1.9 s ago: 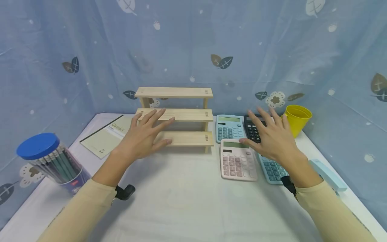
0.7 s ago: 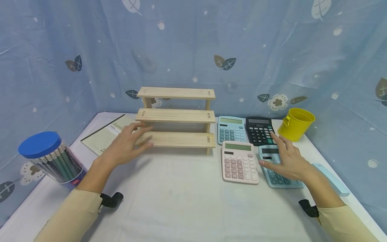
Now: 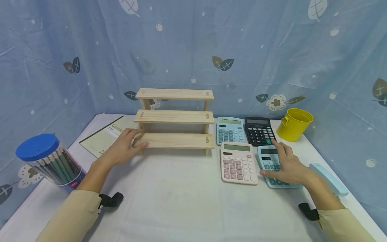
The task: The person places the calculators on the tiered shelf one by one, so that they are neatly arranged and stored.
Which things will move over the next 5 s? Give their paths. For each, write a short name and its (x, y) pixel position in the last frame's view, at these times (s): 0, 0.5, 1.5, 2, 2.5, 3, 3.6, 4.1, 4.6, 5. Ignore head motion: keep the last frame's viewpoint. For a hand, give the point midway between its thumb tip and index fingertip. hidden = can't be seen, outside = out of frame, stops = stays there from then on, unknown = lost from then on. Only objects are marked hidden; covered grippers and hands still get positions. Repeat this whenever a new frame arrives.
light blue calculator: (276, 166) (275, 166) (273, 151) (263, 143) (251, 135) (238, 125) (219, 117) (207, 110) (196, 103) (187, 97)
right hand: (269, 157) (271, 161) (274, 148) (264, 140) (252, 133) (239, 121) (220, 113) (209, 107) (197, 101) (188, 95)

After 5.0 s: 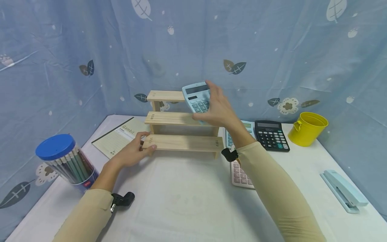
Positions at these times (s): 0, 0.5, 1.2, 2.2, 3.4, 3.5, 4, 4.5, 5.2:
light blue calculator: (200, 99) (191, 94) (182, 93) (179, 95) (171, 92) stops
right hand: (200, 97) (191, 93) (180, 95) (177, 101) (170, 96) stops

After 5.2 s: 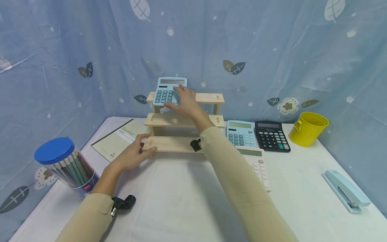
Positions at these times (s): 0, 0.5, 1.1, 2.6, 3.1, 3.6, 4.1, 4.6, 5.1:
pink calculator: (256, 167) (256, 167) (256, 167) (256, 167) (256, 167) (256, 167) (253, 169) (254, 165) (259, 157)
right hand: (169, 95) (180, 99) (204, 110) (235, 138) (239, 143) (239, 146) (239, 154) (246, 162) (252, 153)

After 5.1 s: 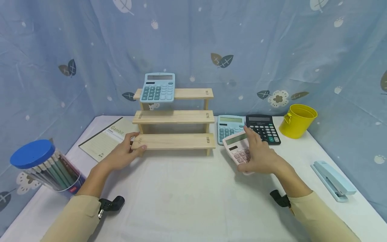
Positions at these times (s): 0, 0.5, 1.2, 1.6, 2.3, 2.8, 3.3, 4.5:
pink calculator: (242, 152) (240, 136) (231, 118) (222, 109) (210, 98) (207, 90) (201, 88) (193, 88)
right hand: (242, 147) (244, 133) (235, 115) (225, 106) (212, 96) (209, 89) (200, 87) (191, 94)

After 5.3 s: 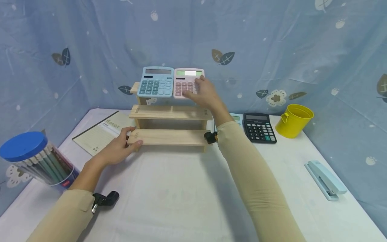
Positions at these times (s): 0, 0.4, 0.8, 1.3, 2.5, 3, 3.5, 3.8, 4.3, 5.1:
right hand: (191, 84) (189, 84) (194, 82) (208, 89) (238, 110) (248, 116) (252, 118) (253, 119) (253, 122) (256, 126)

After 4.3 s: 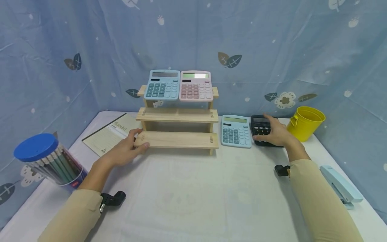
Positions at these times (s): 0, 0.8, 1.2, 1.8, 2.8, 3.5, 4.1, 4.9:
black calculator: (264, 130) (263, 130) (262, 128) (264, 118) (255, 117) (238, 122) (224, 128) (207, 125)
right hand: (261, 125) (264, 128) (266, 125) (270, 114) (258, 118) (239, 124) (225, 128) (207, 128)

